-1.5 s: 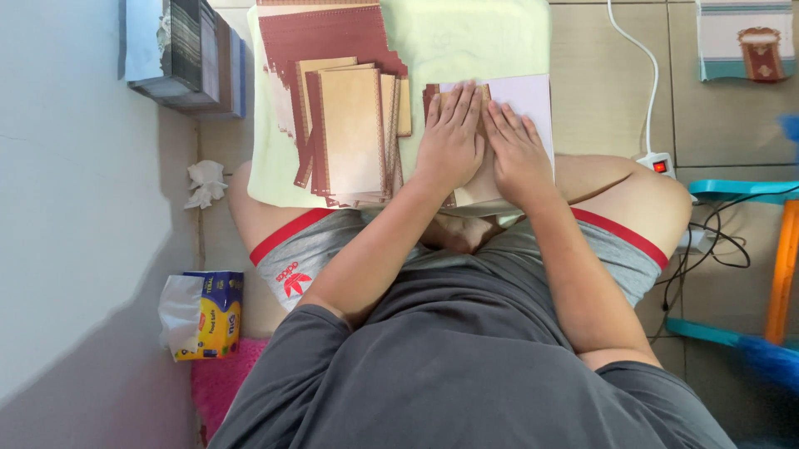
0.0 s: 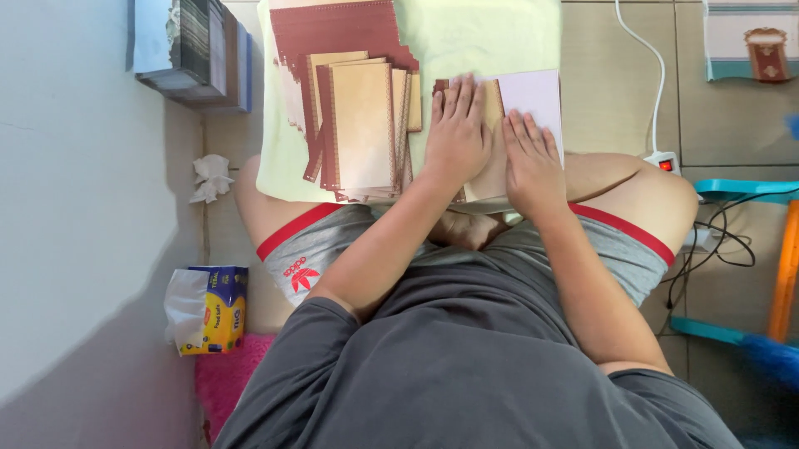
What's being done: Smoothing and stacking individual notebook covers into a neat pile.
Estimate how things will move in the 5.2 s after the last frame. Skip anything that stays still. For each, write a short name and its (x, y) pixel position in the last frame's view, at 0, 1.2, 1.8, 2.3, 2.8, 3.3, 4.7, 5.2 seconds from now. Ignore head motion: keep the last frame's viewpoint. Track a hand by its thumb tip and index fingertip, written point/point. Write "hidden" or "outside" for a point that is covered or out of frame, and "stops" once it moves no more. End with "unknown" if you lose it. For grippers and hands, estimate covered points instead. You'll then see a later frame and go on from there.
right hand: (510, 157)/(508, 121) (484, 126)/(489, 88) (485, 133)/(490, 92) (498, 183)/(502, 141) (489, 142)/(500, 104) (487, 122)/(489, 85) (498, 157)/(497, 123) (493, 173)/(499, 133)

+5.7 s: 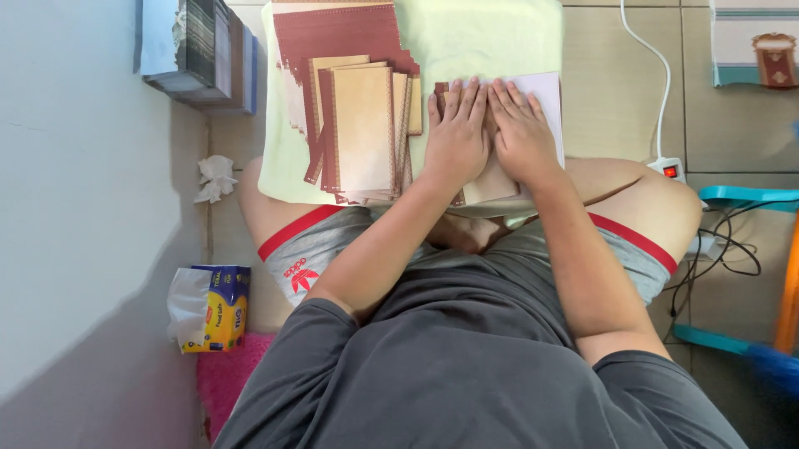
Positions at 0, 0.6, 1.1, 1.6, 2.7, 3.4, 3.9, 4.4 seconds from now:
tan and maroon notebook cover: (477, 142) (475, 147) (481, 167) (361, 115) stops
tan and maroon notebook cover: hidden hidden (500, 132) (500, 132) (500, 136) (476, 136) (478, 138) (480, 143)
left hand: (489, 124)/(481, 86) (489, 140)/(489, 102) (487, 214)/(509, 171) (406, 174)/(413, 130) (482, 141)/(483, 102) (495, 141)/(504, 100) (494, 132)/(496, 93) (494, 136)/(497, 97)
right hand: (501, 128)/(492, 89) (513, 146)/(498, 105) (521, 121)/(506, 97) (510, 128)/(507, 120) (514, 171)/(506, 143) (516, 146)/(506, 106) (515, 169)/(508, 132) (515, 166)/(505, 129)

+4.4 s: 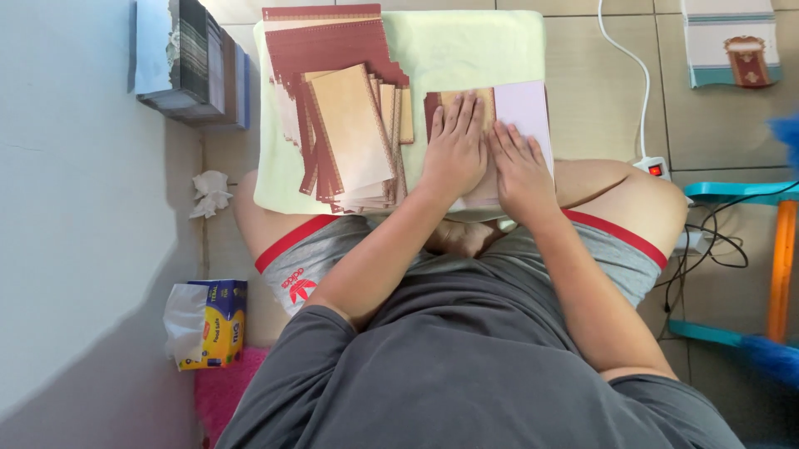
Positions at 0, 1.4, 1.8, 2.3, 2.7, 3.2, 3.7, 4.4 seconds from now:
left hand: (480, 139)/(481, 101) (480, 118)/(469, 80) (481, 117)/(469, 81) (479, 118)/(470, 80) (480, 116)/(469, 80) (486, 118)/(487, 82) (481, 117)/(469, 79) (480, 117)/(475, 76)
right hand: (502, 167)/(490, 132) (496, 162)/(489, 128) (497, 140)/(486, 108) (499, 186)/(492, 151) (483, 125)/(490, 92) (495, 159)/(497, 126) (500, 183)/(496, 147) (495, 164)/(495, 127)

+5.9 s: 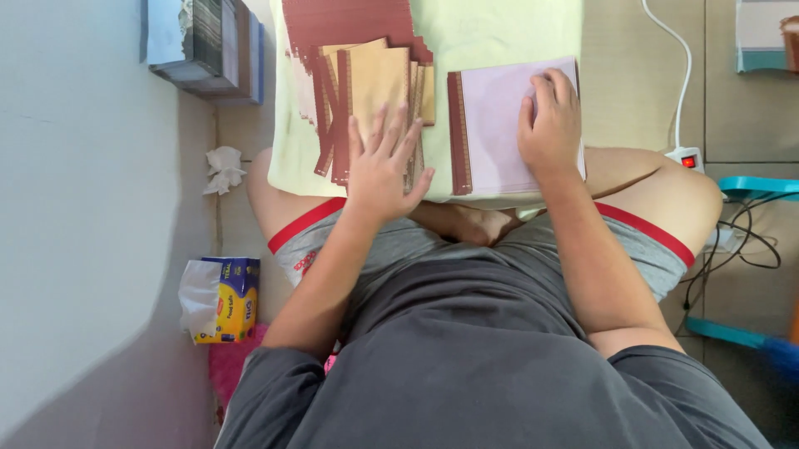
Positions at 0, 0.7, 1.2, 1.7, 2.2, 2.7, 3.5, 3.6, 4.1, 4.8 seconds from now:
stack of lilac-backed cover sheets: (514, 127) (519, 106) (511, 113) (511, 110) (533, 76) (523, 83) (509, 89) (505, 93) (505, 104) (532, 100)
left hand: (431, 168)/(418, 117) (507, 149)/(514, 107) (488, 159)/(499, 115) (494, 140)/(496, 109) (463, 107)/(450, 75) (467, 109)/(464, 93) (454, 108)/(432, 67) (477, 110)/(473, 59) (498, 126)/(506, 93) (511, 111)/(507, 98)
right hand: (527, 103)/(532, 81) (568, 127)/(572, 114) (558, 131)/(555, 126) (561, 124)/(557, 119) (585, 105)/(579, 103) (549, 117)/(550, 111) (549, 119)/(547, 105) (548, 121)/(548, 100) (542, 129)/(563, 87) (522, 134)/(521, 94)

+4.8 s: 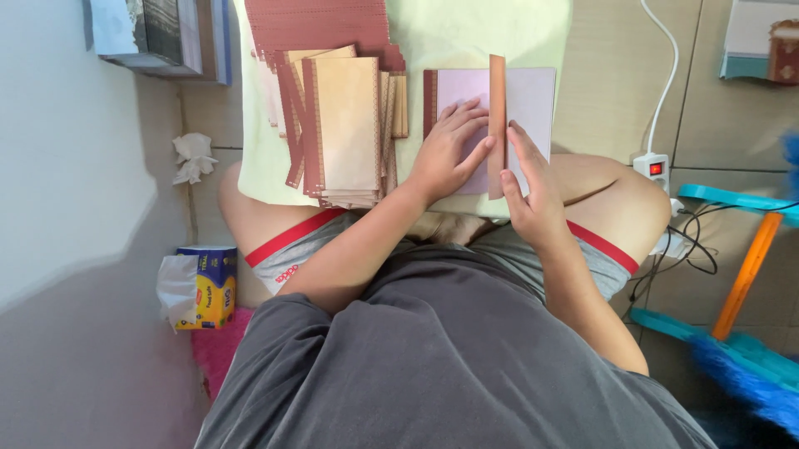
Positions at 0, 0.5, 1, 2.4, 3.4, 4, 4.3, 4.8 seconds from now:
tan and maroon notebook cover: (496, 128) (471, 129) (464, 131) stops
left hand: (496, 142)/(495, 123) (476, 133)/(454, 73) (477, 144)/(495, 103) (483, 144)/(484, 106) (488, 122)/(493, 81) (477, 123)/(474, 78) stops
right hand: (504, 173)/(506, 131) (486, 177)/(483, 140) (500, 150)/(490, 110) (495, 128)/(500, 88) (496, 146)/(501, 108) (497, 120)/(497, 78) (493, 152)/(499, 114) (496, 115)/(499, 75)

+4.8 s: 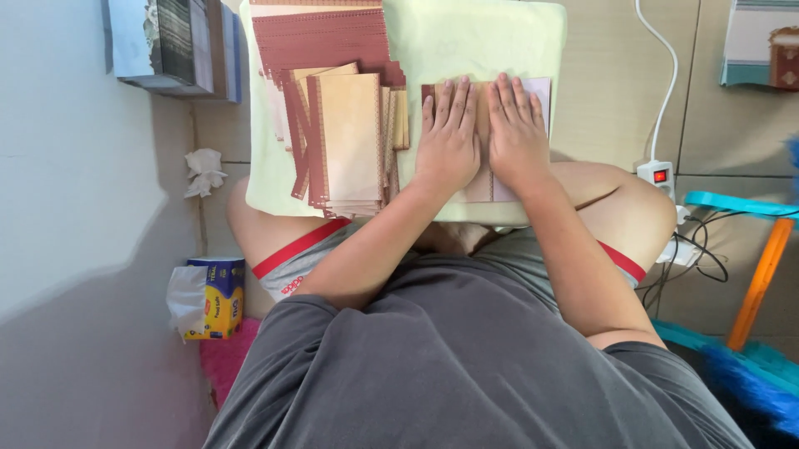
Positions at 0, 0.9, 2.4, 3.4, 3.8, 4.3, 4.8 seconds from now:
tan and maroon notebook cover: (457, 142) (458, 143) (456, 141) (457, 152) (455, 148) (352, 138) (343, 128)
left hand: (475, 132)/(469, 88) (479, 136)/(472, 88) (481, 171)/(487, 131) (488, 220)/(491, 161) (471, 221)/(489, 187) (391, 201)/(402, 181) (484, 174)/(482, 133)
right hand: (493, 124)/(493, 86) (490, 173)/(489, 135) (493, 169)/(491, 129) (508, 123)/(515, 84) (510, 123)/(511, 84) (529, 127)/(529, 95) (555, 158)/(570, 129)

